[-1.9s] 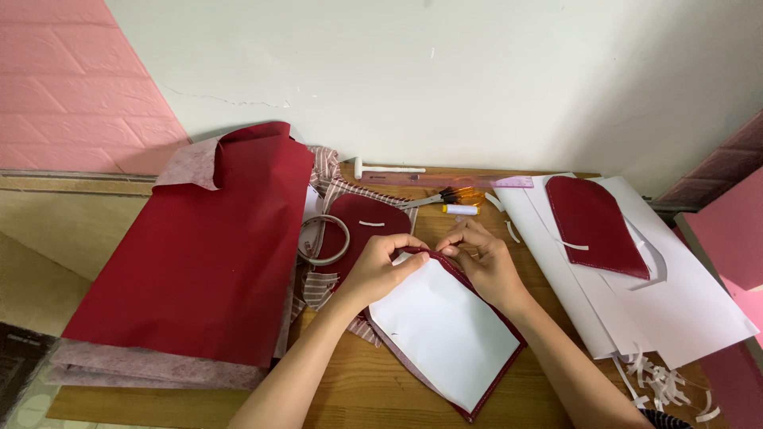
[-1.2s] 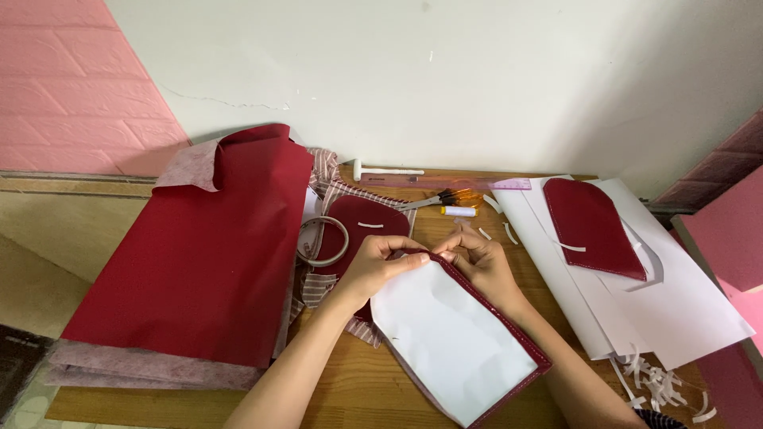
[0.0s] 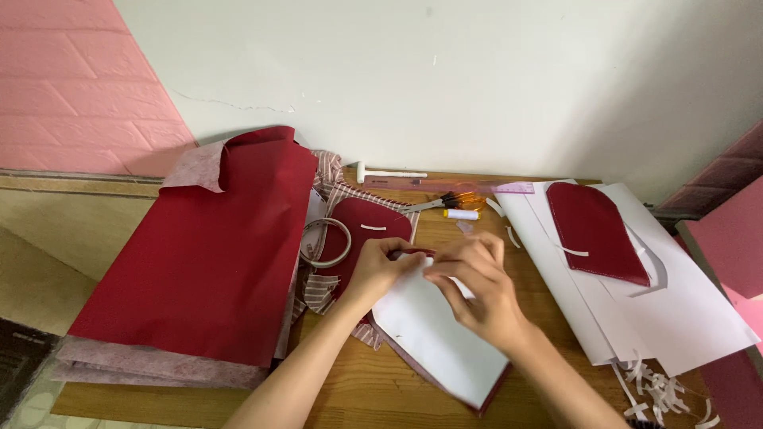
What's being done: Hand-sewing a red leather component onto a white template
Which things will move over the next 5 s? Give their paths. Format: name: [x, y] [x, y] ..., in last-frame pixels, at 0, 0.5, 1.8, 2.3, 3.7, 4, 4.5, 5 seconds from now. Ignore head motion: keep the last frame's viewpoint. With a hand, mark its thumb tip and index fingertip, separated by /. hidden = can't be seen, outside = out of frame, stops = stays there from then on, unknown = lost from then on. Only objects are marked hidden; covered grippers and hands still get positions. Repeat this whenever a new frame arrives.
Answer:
red leather panel with white template backing: [439, 331] [443, 299] [432, 293] [433, 295] [449, 321] [444, 320] [453, 327] [446, 333]
sewing needle with white thread: [426, 271] [486, 255] [422, 239] [429, 243] [499, 224] [571, 246] [460, 235] [439, 254]
left hand: [428, 255]/[421, 257] [413, 243]/[412, 237] [413, 240]/[415, 235] [425, 244]/[431, 241] [425, 250]/[424, 242] [419, 245]/[418, 242] [430, 261]/[432, 252] [429, 262]/[432, 257]
right hand: [435, 274]/[433, 274] [723, 237]/[683, 246] [427, 252]/[425, 243] [434, 245]/[427, 248] [571, 197]/[562, 202] [740, 241]/[746, 246] [458, 236]/[456, 232] [440, 252]/[437, 253]

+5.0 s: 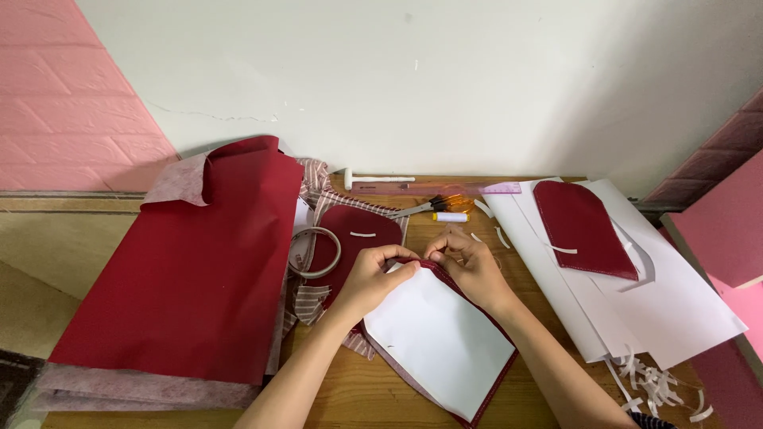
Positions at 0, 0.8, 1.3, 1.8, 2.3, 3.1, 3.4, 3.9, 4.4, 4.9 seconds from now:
red leather panel with white template backing: [438, 338] [436, 337] [436, 345] [435, 344] [440, 339] [440, 341] [442, 335] [436, 327] [440, 315] [432, 306]
sewing needle with white thread: [427, 259] [423, 256] [428, 263] [424, 263] [428, 258] [434, 251] [436, 248] [490, 241] [464, 242] [441, 242]
left hand: [417, 268]/[420, 262] [419, 265]/[420, 260] [422, 269]/[425, 266] [421, 267]/[422, 263] [419, 271]/[420, 259] [428, 275]/[425, 267] [430, 269]/[423, 261] [412, 258]/[408, 253] [412, 254]/[407, 244] [401, 242]/[404, 242]
right hand: [428, 257]/[425, 258] [430, 255]/[427, 256] [430, 259]/[428, 265] [428, 262]/[429, 268] [432, 264]/[429, 260] [436, 267]/[433, 228] [437, 255]/[431, 245] [545, 239]/[539, 243] [509, 262]/[492, 236] [422, 249]/[419, 248]

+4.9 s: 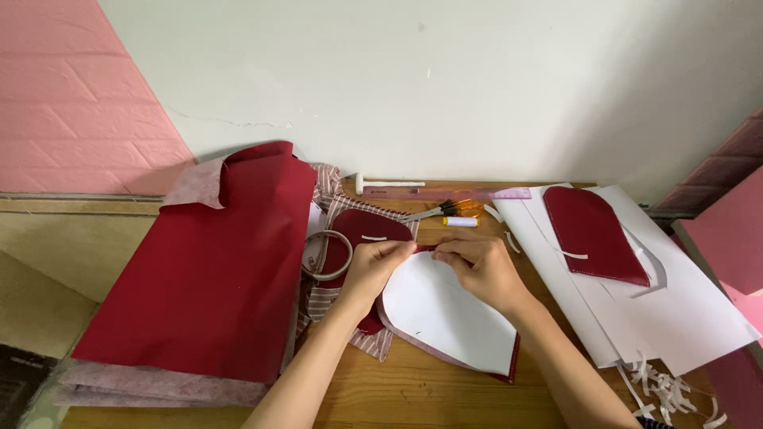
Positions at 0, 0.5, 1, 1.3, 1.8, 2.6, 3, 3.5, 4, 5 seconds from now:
red leather panel with white template backing: [444, 310] [440, 309] [436, 295] [437, 298] [436, 296] [447, 292] [442, 336] [446, 346] [437, 332] [447, 335]
sewing needle with white thread: [454, 247] [434, 247] [423, 247] [425, 249] [428, 252] [426, 284] [425, 299] [435, 272] [526, 231] [522, 248]
left hand: [413, 247]/[416, 247] [412, 251]/[412, 243] [416, 248]/[413, 234] [419, 250]/[416, 240] [423, 255]/[428, 248] [427, 254]/[429, 246] [420, 260]/[417, 250] [431, 266]/[431, 259] [412, 255]/[415, 250] [420, 257]/[425, 257]
right hand: [434, 253]/[431, 253] [440, 246]/[437, 246] [432, 256]/[425, 252] [431, 258]/[430, 255] [434, 256]/[430, 257] [439, 246]/[438, 255] [458, 246]/[450, 258] [435, 259]/[435, 264] [639, 212]/[644, 213] [530, 217]/[526, 215]

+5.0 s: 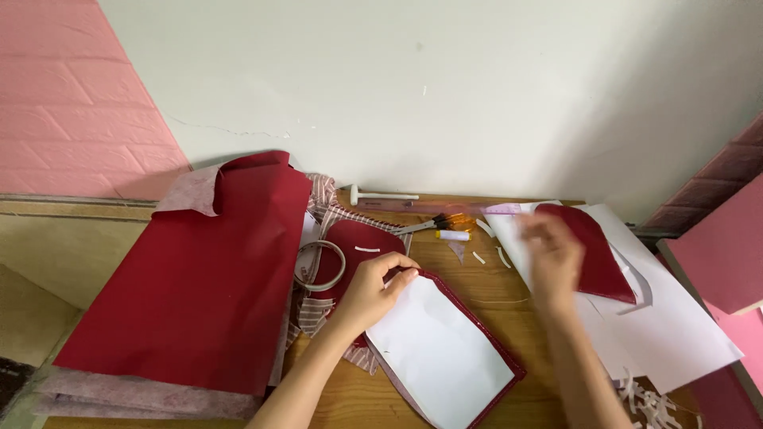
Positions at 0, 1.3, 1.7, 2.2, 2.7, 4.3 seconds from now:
red leather panel with white template backing: [440, 348] [438, 352] [440, 355] [437, 359] [451, 367] [447, 323]
sewing needle with white thread: [515, 262] [430, 273] [432, 278] [431, 281] [433, 279] hidden
left hand: [414, 270]/[420, 269] [422, 277]/[427, 273] [426, 281]/[429, 277] [426, 282]/[429, 279] [428, 284]/[431, 278] [410, 264]/[411, 266]
right hand: [522, 233]/[519, 230] [433, 274]/[430, 274] [433, 279]/[430, 278] [432, 283]/[430, 282] [441, 282]/[436, 273] unknown

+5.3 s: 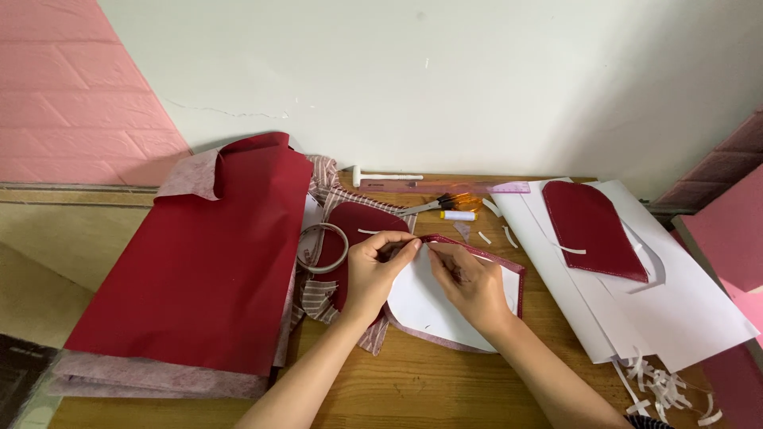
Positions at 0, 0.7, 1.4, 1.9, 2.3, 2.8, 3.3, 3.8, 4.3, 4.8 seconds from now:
red leather panel with white template backing: [441, 303] [441, 306] [450, 307] [428, 320] [447, 337] [425, 319] [451, 336] [448, 341] stops
sewing needle with white thread: [426, 245] [428, 250] [436, 252] [435, 253] [435, 254] [559, 231] [460, 229] [435, 257] [439, 265] [438, 265]
left hand: [418, 244]/[416, 238] [426, 252]/[426, 247] [429, 254]/[431, 251] [402, 240]/[402, 242] [421, 255]/[422, 256] [400, 241]/[400, 242] [425, 256]/[429, 251] [428, 262]/[433, 257] [433, 273]/[436, 265] [432, 271]/[434, 263]
right hand: [432, 255]/[427, 249] [438, 254]/[431, 256] [436, 253]/[435, 265] [451, 240]/[446, 247] [449, 242]/[444, 243] [733, 228]/[723, 233] [479, 239]/[469, 229] [446, 256]/[440, 259] [442, 263]/[440, 263] [442, 268]/[440, 265]

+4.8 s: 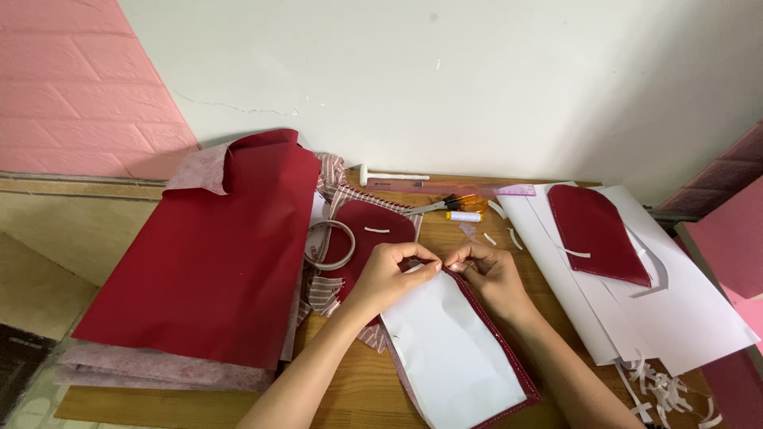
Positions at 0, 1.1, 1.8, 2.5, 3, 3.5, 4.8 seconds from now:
red leather panel with white template backing: [453, 346] [455, 335] [442, 301] [451, 308] [449, 314] [449, 312] [449, 297]
sewing needle with white thread: [444, 266] [472, 249] [553, 227] [438, 262] [439, 257] stops
left hand: [439, 271]/[440, 264] [435, 261]/[431, 258] [409, 248]/[407, 246] [429, 249]/[429, 242] [432, 253]/[433, 250] stops
right hand: [448, 268]/[446, 266] [470, 252]/[465, 243] [729, 214]/[717, 212] [442, 269]/[442, 263] [443, 267]/[444, 257] [446, 269]/[445, 259] [447, 264]/[447, 271]

